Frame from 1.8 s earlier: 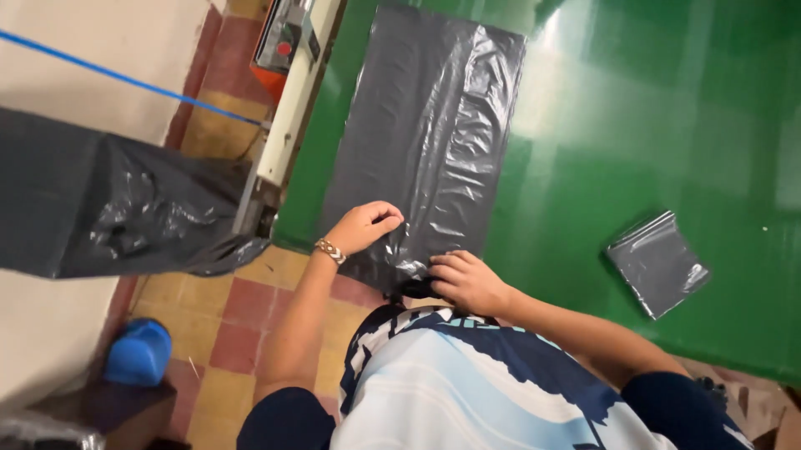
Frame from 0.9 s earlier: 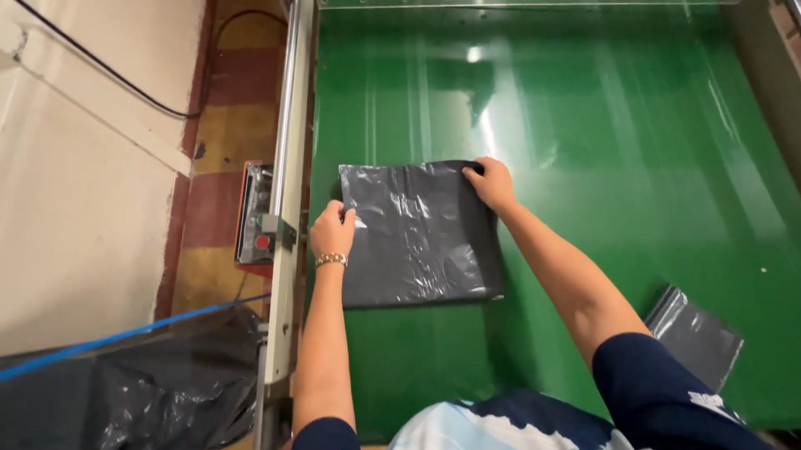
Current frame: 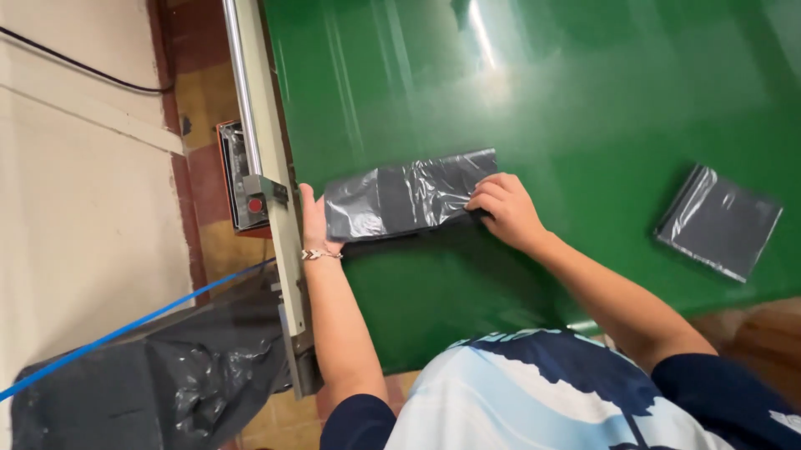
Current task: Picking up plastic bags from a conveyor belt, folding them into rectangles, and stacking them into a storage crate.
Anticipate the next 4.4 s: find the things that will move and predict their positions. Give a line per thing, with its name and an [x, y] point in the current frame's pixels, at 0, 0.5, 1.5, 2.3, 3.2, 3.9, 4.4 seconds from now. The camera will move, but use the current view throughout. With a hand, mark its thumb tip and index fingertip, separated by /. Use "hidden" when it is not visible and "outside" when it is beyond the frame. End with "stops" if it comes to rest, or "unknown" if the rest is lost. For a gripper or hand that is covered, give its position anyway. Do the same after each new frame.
black plastic bag: [411, 196] [406, 194] [442, 210] [657, 210] [655, 213] outside outside
folded black plastic bag: [720, 222] [720, 222] [720, 222] [720, 222] [725, 223] outside outside
left hand: [304, 189]/[339, 184] [379, 249]/[369, 248] [436, 209]/[418, 202] [693, 196]/[671, 192] [707, 196]/[694, 184] outside outside
right hand: [480, 207]/[470, 204] [468, 229]/[459, 217] [477, 236]/[471, 231] [781, 223]/outside [747, 214]/outside outside outside

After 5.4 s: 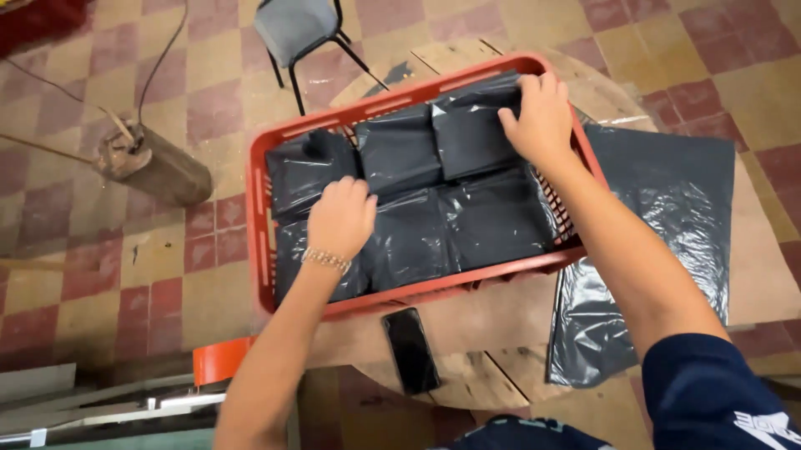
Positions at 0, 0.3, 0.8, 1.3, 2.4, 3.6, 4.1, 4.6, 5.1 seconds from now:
stack of folded black bags: [478, 127] [484, 124] [485, 121] [495, 118] [484, 118] [484, 118] [484, 118] hidden hidden
left hand: [377, 198]/[364, 199] [436, 130]/[431, 134] [454, 123]/[444, 122] [457, 113]/[446, 106] [365, 137]/[341, 116] [440, 246]/[437, 182] [461, 266]/[457, 200] outside/[312, 442] outside
right hand: [501, 111]/[517, 88] [517, 113]/[529, 99] [517, 101]/[529, 98] [525, 96]/[537, 103] [411, 121]/[425, 87] [471, 232]/[443, 185] [496, 258]/[460, 202] [395, 323]/[386, 310] outside

